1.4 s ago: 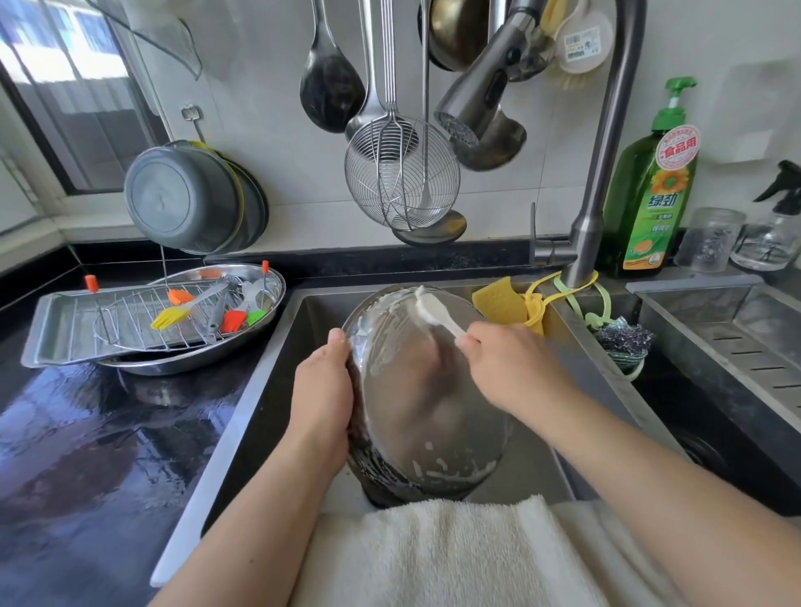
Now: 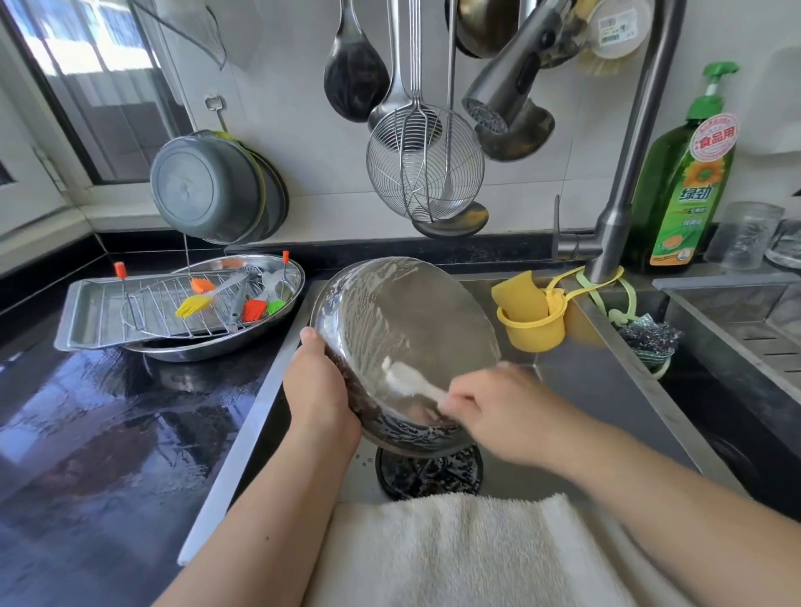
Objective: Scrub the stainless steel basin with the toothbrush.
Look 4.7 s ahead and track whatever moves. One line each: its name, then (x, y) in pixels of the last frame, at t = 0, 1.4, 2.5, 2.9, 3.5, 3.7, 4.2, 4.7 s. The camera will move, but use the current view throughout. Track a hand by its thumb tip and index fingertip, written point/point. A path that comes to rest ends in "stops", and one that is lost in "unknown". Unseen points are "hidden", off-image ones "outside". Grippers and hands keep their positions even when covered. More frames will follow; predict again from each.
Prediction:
round stainless steel basin: (403, 354) (379, 341) (386, 339) (389, 336) (403, 347) (403, 352) (413, 355) (428, 363)
white scrubbing toothbrush: (418, 384) (466, 359) (472, 357) (486, 342) (469, 350) (479, 345) (440, 360) (430, 356)
left hand: (313, 326)/(343, 331) (280, 333)/(305, 340) (292, 320)/(322, 325) (293, 320)/(326, 324) (309, 317)/(344, 326) (309, 322)/(341, 330) (316, 322)/(346, 326) (330, 321)/(368, 332)
right hand: (442, 394)/(472, 420) (483, 371)/(511, 405) (487, 369)/(512, 402) (494, 358)/(519, 390) (482, 366)/(507, 400) (489, 360)/(512, 391) (460, 374)/(487, 410) (451, 368)/(477, 406)

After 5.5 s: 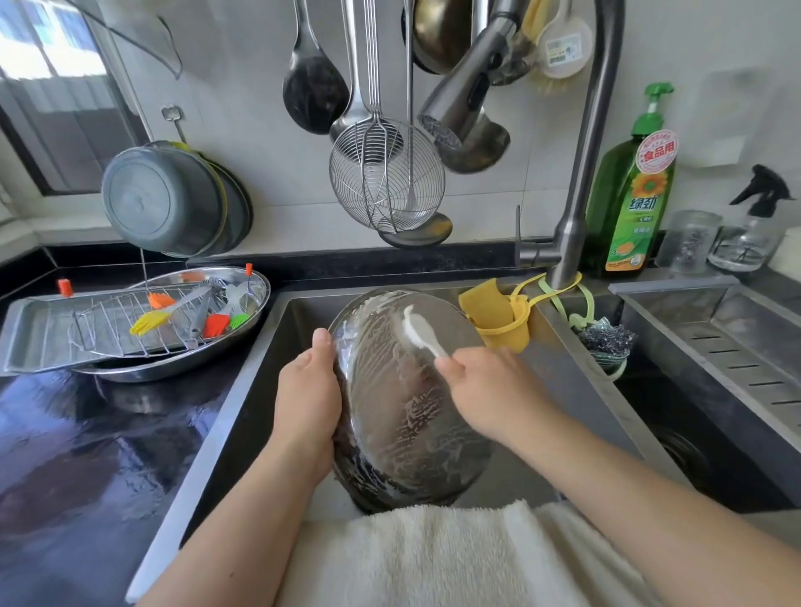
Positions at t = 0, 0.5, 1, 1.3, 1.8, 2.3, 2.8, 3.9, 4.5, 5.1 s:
round stainless steel basin: (411, 394) (408, 382) (413, 386) (405, 377) (400, 379) (396, 378) (380, 375) (355, 371) (385, 381) (351, 363)
white scrubbing toothbrush: (427, 337) (463, 304) (453, 324) (449, 330) (463, 327) (482, 323) (472, 342) (436, 382) (459, 343) (450, 350)
left hand: (317, 325)/(345, 361) (312, 320)/(355, 349) (318, 318)/(359, 350) (304, 317)/(352, 337) (307, 319)/(352, 340) (300, 316)/(347, 332) (280, 317)/(327, 328) (256, 321)/(299, 330) (288, 316)/(341, 327) (248, 327)/(286, 332)
right hand: (439, 348)/(465, 389) (471, 321)/(482, 364) (468, 342)/(487, 384) (465, 347)/(488, 385) (473, 342)/(487, 382) (488, 341)/(498, 379) (478, 358)/(499, 390) (456, 393)/(483, 424) (468, 357)/(479, 393) (465, 369)/(486, 402)

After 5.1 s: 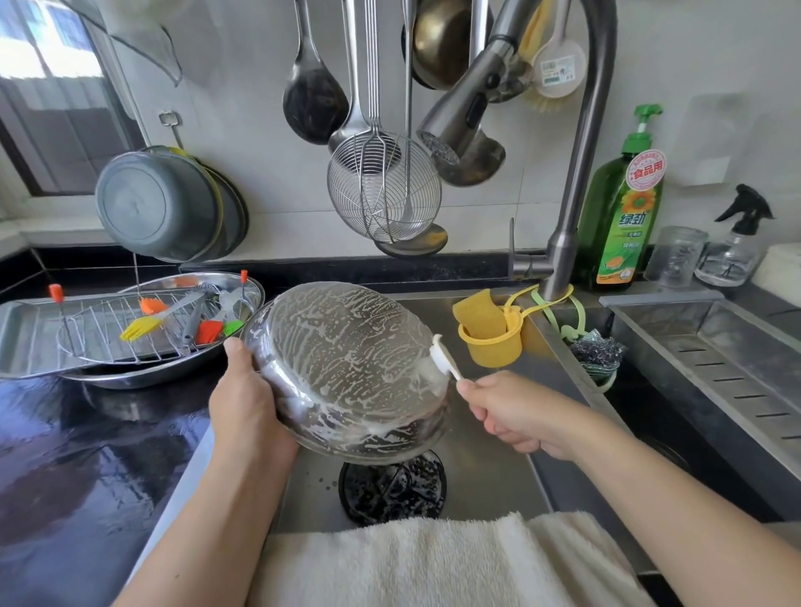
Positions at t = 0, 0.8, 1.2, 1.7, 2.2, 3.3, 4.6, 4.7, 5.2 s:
round stainless steel basin: (347, 372) (344, 364) (346, 366) (341, 363) (385, 378) (404, 431) (383, 439) (382, 443) (375, 449)
white scrubbing toothbrush: (446, 360) (444, 351) (418, 399) (439, 392) (480, 349) (462, 341) (435, 373) (431, 377) (304, 353)
left hand: (243, 335)/(282, 340) (226, 364)/(262, 364) (242, 376)/(261, 384) (233, 368)/(264, 371) (295, 315)/(341, 342) (387, 363)/(356, 403) (377, 457)/(359, 461) (340, 452)/(326, 464) (223, 384)/(231, 394)
right hand: (460, 379)/(480, 412) (456, 371)/(485, 404) (438, 418)/(475, 440) (454, 401)/(492, 421) (487, 353)/(511, 391) (477, 347)/(498, 391) (451, 385)/(463, 419) (452, 393)/(467, 418) (331, 374)/(338, 390)

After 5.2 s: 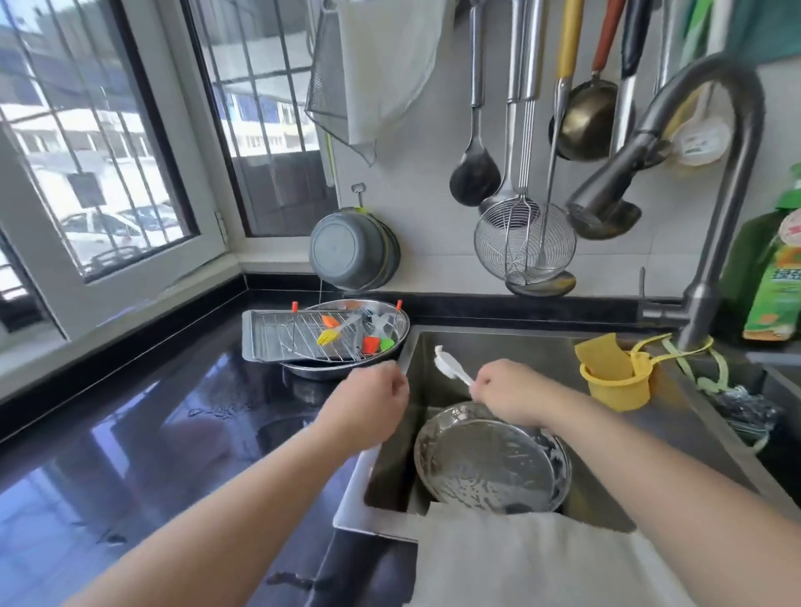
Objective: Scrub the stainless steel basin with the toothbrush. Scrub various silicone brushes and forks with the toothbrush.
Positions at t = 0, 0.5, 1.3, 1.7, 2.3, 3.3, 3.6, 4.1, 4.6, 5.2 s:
white scrubbing toothbrush: (454, 368) (443, 389) (535, 330) (565, 363) (565, 373) (562, 379) (530, 405) (522, 402) (515, 434) (532, 395)
yellow silicone brush with clear handle: (337, 330) (389, 347) (495, 381) (525, 397) (529, 398) (526, 405) (527, 397) (514, 386) (502, 389) (498, 395)
left hand: (396, 383)/(399, 392) (359, 337)/(348, 327) (495, 385)/(510, 376) (525, 400)/(536, 406) (521, 403)/(538, 407) (531, 422)/(555, 396) (526, 429)/(552, 384) (501, 367)/(537, 376) (501, 384)/(522, 380) (499, 396)/(514, 391)
right hand: (476, 388)/(479, 402) (456, 410)/(466, 431) (556, 348)/(537, 327) (590, 382)/(593, 401) (585, 394)/(607, 420) (581, 403)/(600, 427) (557, 420)/(584, 443) (545, 419)/(574, 441) (540, 443)/(574, 458) (555, 414)/(575, 438)

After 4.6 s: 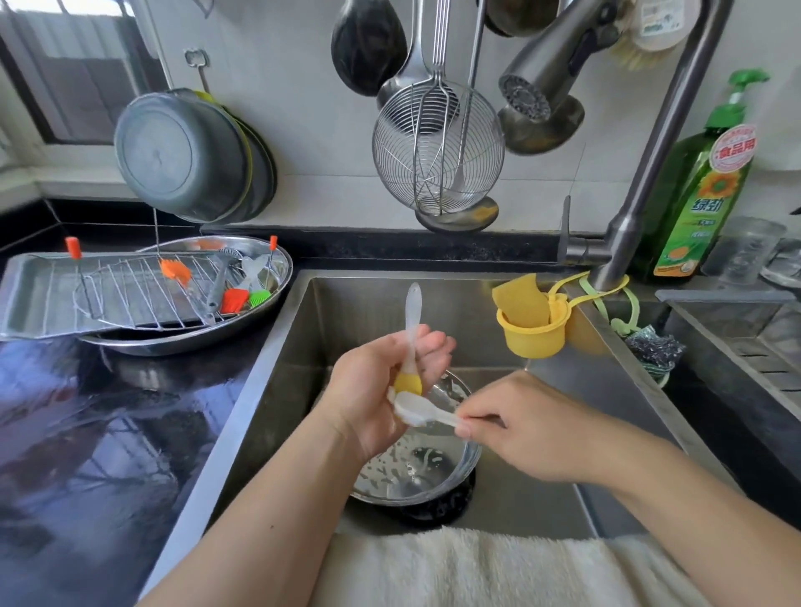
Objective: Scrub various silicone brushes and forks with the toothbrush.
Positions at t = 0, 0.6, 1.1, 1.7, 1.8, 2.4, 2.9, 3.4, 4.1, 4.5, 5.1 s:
white scrubbing toothbrush: (425, 411) (447, 357) (474, 335) (467, 334) (491, 317) (443, 367) (419, 399) (423, 405) (465, 361) (464, 386) (368, 315)
yellow silicone brush with clear handle: (411, 353) (408, 362) (439, 373) (443, 371) (450, 373) (446, 363) (415, 361) (410, 353) (441, 388) (411, 417) (366, 461)
left hand: (410, 345)/(435, 338) (408, 359)/(425, 353) (447, 366)/(469, 361) (448, 375)/(474, 359) (453, 385)/(478, 359) (449, 398)/(473, 345) (420, 340)/(447, 337) (414, 348)/(434, 333) (442, 392)/(459, 389) (404, 415)/(402, 388) (345, 361)/(360, 352)
right hand: (456, 420)/(496, 435) (474, 379)/(495, 406) (499, 358)/(509, 385) (498, 356)/(508, 386) (511, 345)/(519, 376) (474, 387)/(501, 417) (452, 417)/(497, 437) (453, 420)/(497, 434) (491, 380)/(511, 410) (489, 399)/(521, 423) (391, 351)/(394, 377)

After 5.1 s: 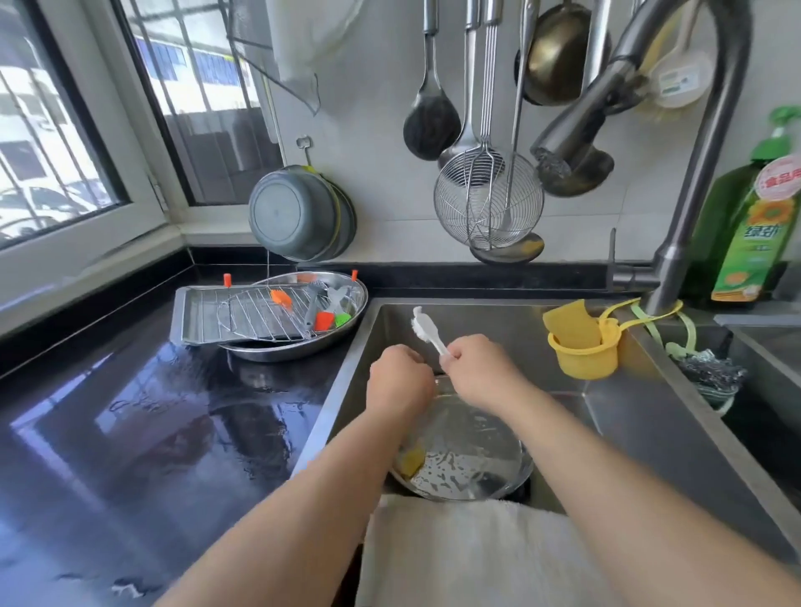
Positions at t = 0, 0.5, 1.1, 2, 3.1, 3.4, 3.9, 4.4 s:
white scrubbing toothbrush: (429, 332) (430, 353) (464, 309) (503, 360) (515, 352) (495, 365) (501, 365) (501, 355)
grey silicone brush: (310, 313) (338, 316) (379, 320) (482, 373) stops
left hand: (411, 371)/(423, 365) (316, 309)/(315, 301) (363, 348)/(369, 361) (469, 377)/(467, 401) (465, 376)/(466, 401) (471, 377)/(470, 404) (474, 379)/(478, 397) (473, 377)/(479, 394)
right hand: (448, 362)/(451, 383) (446, 374)/(448, 394) (475, 341)/(468, 360) (532, 375)/(548, 401) (539, 370)/(559, 398) (521, 375)/(541, 399) (529, 378)/(545, 403) (519, 375)/(543, 401)

